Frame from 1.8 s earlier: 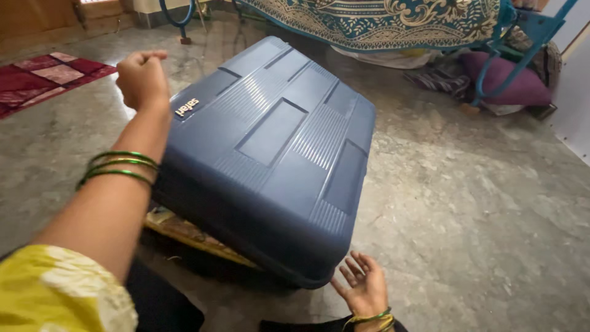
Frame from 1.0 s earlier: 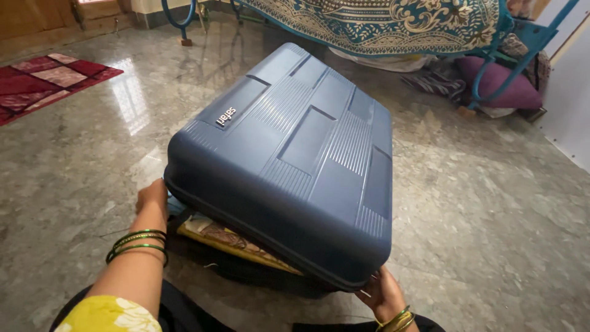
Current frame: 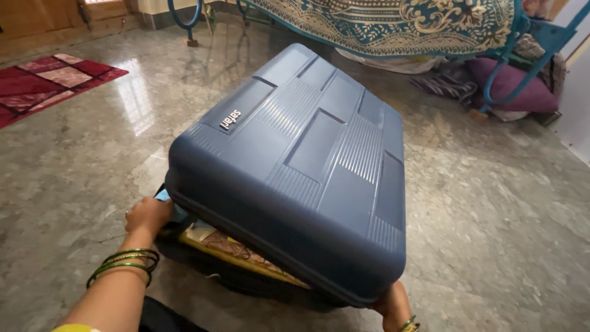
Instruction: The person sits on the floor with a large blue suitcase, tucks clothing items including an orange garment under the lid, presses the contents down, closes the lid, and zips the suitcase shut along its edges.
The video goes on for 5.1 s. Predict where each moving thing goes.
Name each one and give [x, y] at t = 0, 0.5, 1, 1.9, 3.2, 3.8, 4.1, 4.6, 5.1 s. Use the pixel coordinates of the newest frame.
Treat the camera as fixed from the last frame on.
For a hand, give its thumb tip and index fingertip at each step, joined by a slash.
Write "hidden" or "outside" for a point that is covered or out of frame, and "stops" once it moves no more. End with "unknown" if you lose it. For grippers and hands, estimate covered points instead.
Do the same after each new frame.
blue hard-shell suitcase: [288, 175] [295, 169] [312, 175] [313, 172] [310, 178] [320, 177] [328, 179] [325, 180] [334, 179]
light blue garment: [170, 203] [170, 203] [170, 203] [170, 203] [170, 203] [200, 228] [200, 229] [206, 229] [210, 230]
yellow patterned garment: [240, 251] [240, 251] [240, 251] [240, 251] [240, 251] [290, 278] [301, 275] [232, 289] [232, 289]
left hand: [176, 193]/[152, 201] [170, 203]/[147, 210] [164, 234]/[153, 239] [200, 166]/[214, 178] [184, 172]/[204, 188] [203, 193]/[206, 204] [198, 190]/[202, 193] [210, 199]/[193, 199] [213, 205]/[201, 215]
right hand: [378, 260]/[361, 264] [404, 252]/[389, 240] [423, 237]/[404, 224] [433, 287]/[413, 276] [417, 289]/[414, 294] [228, 297]/[235, 243] [217, 281]/[243, 235] [221, 184]/[218, 149] [216, 193]/[240, 147]

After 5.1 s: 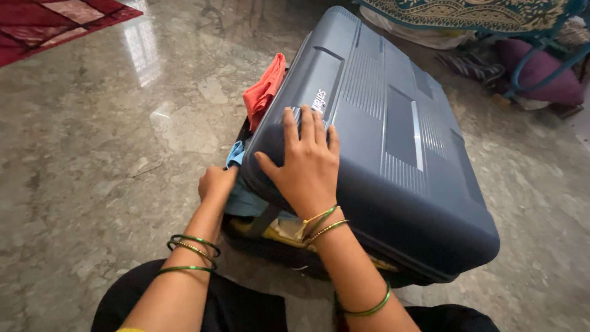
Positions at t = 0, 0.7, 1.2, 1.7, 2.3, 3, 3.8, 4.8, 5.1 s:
blue hard-shell suitcase: [367, 152] [367, 160] [362, 148] [353, 130] [364, 149] [373, 157] [375, 159] [348, 152] [345, 141]
orange garment: [263, 92] [263, 92] [270, 94] [273, 102] [272, 94] [270, 102] [270, 102] hidden hidden
light blue garment: [243, 192] [256, 220] stops
left hand: [235, 167]/[222, 176] [235, 143]/[227, 141] [268, 130]/[259, 102] [310, 101]/[295, 74] [271, 119]/[278, 123] [279, 129]/[283, 149] [289, 124]/[302, 138] [368, 94]/[361, 80] [481, 212]/[476, 201]
right hand: [260, 155]/[290, 109] [290, 182]/[316, 141] [287, 182]/[316, 149] [286, 191]/[317, 163] [282, 178]/[308, 148] [349, 247]/[330, 241] [328, 236]/[315, 224] [419, 269]/[402, 261] [384, 267]/[396, 263]

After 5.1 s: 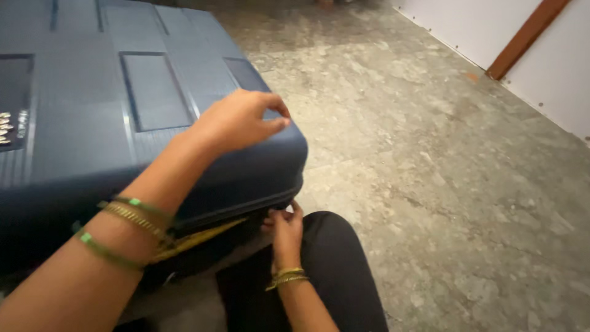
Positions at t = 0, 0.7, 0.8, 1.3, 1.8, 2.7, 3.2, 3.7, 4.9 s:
blue hard-shell suitcase: [138, 124] [163, 118] [164, 116] [166, 125] [180, 121] [172, 125] [165, 134] [137, 141] [135, 139]
left hand: [286, 124]/[284, 115] [294, 150]/[283, 145] [288, 148]/[277, 146] [275, 161]/[264, 157] [296, 233]/[300, 225] [259, 216]/[257, 216] [257, 223]/[258, 225] [203, 248]/[204, 243] outside
right hand: [278, 208]/[291, 197] [278, 205]/[279, 190] [277, 205]/[276, 192] [265, 207]/[267, 206] [265, 179]/[260, 162] [274, 199]/[275, 197] [278, 219]/[280, 215] [269, 230]/[271, 228] [73, 236]/[22, 176]

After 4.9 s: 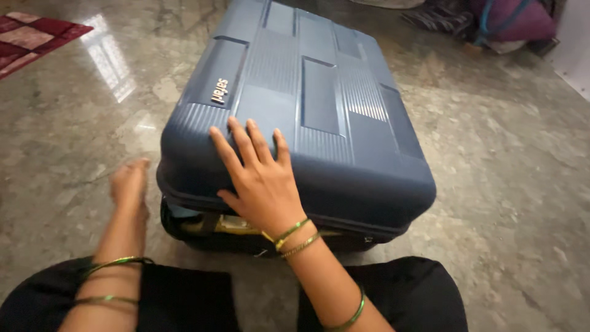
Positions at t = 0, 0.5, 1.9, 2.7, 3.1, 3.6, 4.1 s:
blue hard-shell suitcase: [295, 127] [303, 128] [305, 130] [308, 130] [304, 130] [300, 132] [299, 131]
light blue garment: [182, 211] [188, 214] [167, 151] hidden hidden hidden hidden
yellow patterned garment: [235, 224] [266, 229] [278, 227] [281, 231] [276, 226] [275, 230] [272, 229]
left hand: [147, 159]/[145, 164] [188, 176]/[183, 186] [234, 191]/[207, 159] [222, 176]/[215, 165] [184, 160]/[178, 156] [192, 175]/[183, 177] [193, 178]/[184, 179]
right hand: [221, 185]/[217, 128] [245, 275]/[248, 233] [256, 259]/[264, 215] [255, 265]/[260, 220] [298, 259]/[301, 226] [292, 253]/[296, 234] [262, 258]/[270, 230]

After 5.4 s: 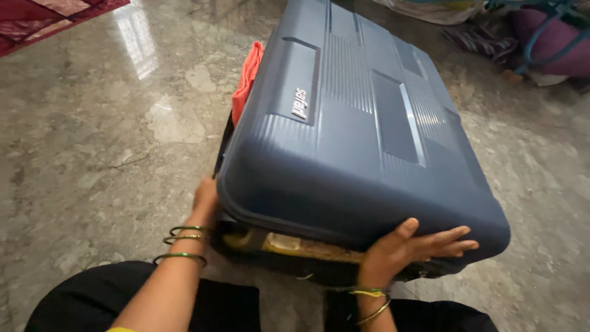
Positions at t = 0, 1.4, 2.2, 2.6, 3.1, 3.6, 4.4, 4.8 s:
blue hard-shell suitcase: [358, 143] [374, 132] [372, 127] [369, 116] [369, 116] [368, 129] [376, 141] [370, 138]
orange garment: [246, 81] [260, 85] [263, 101] [267, 99] [266, 94] [262, 101] [251, 100] [251, 100]
left hand: [221, 172]/[216, 181] [281, 97]/[281, 89] [270, 95]/[258, 75] [276, 81]/[256, 63] [288, 85]/[286, 84] [271, 89]/[275, 100] [361, 121]/[364, 92] [335, 119]/[343, 108]
right hand: [413, 218]/[466, 230] [380, 162]/[384, 120] [377, 167]/[382, 124] [390, 191]/[394, 134] [384, 201]/[392, 140] [361, 172]/[371, 128] [291, 153]/[323, 116] [278, 162]/[313, 128]

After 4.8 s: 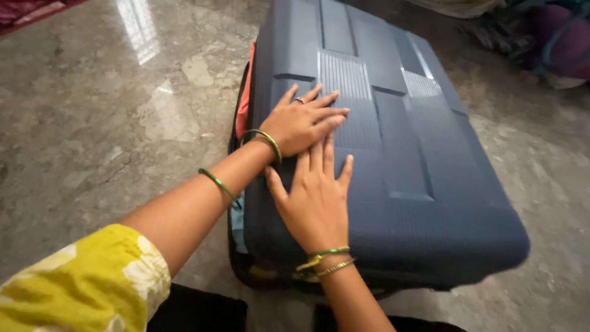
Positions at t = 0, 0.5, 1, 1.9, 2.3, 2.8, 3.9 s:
blue hard-shell suitcase: [369, 148] [364, 150] [368, 157] [356, 166] [353, 166] [357, 168] [359, 166]
yellow patterned garment: [330, 269] [330, 269] [330, 269] [330, 269] [306, 259] [306, 259] [302, 251]
left hand: [334, 124]/[343, 112] [319, 141]/[333, 115] [317, 177]/[329, 146] [298, 166]/[317, 138] [294, 160]/[313, 134] [297, 162]/[316, 135] [299, 161]/[317, 135]
right hand: [269, 170]/[308, 136] [260, 185]/[304, 152] [239, 234]/[288, 180] [267, 292]/[283, 252] [296, 276]/[317, 253] [265, 284]/[284, 257] [261, 263]/[280, 263]

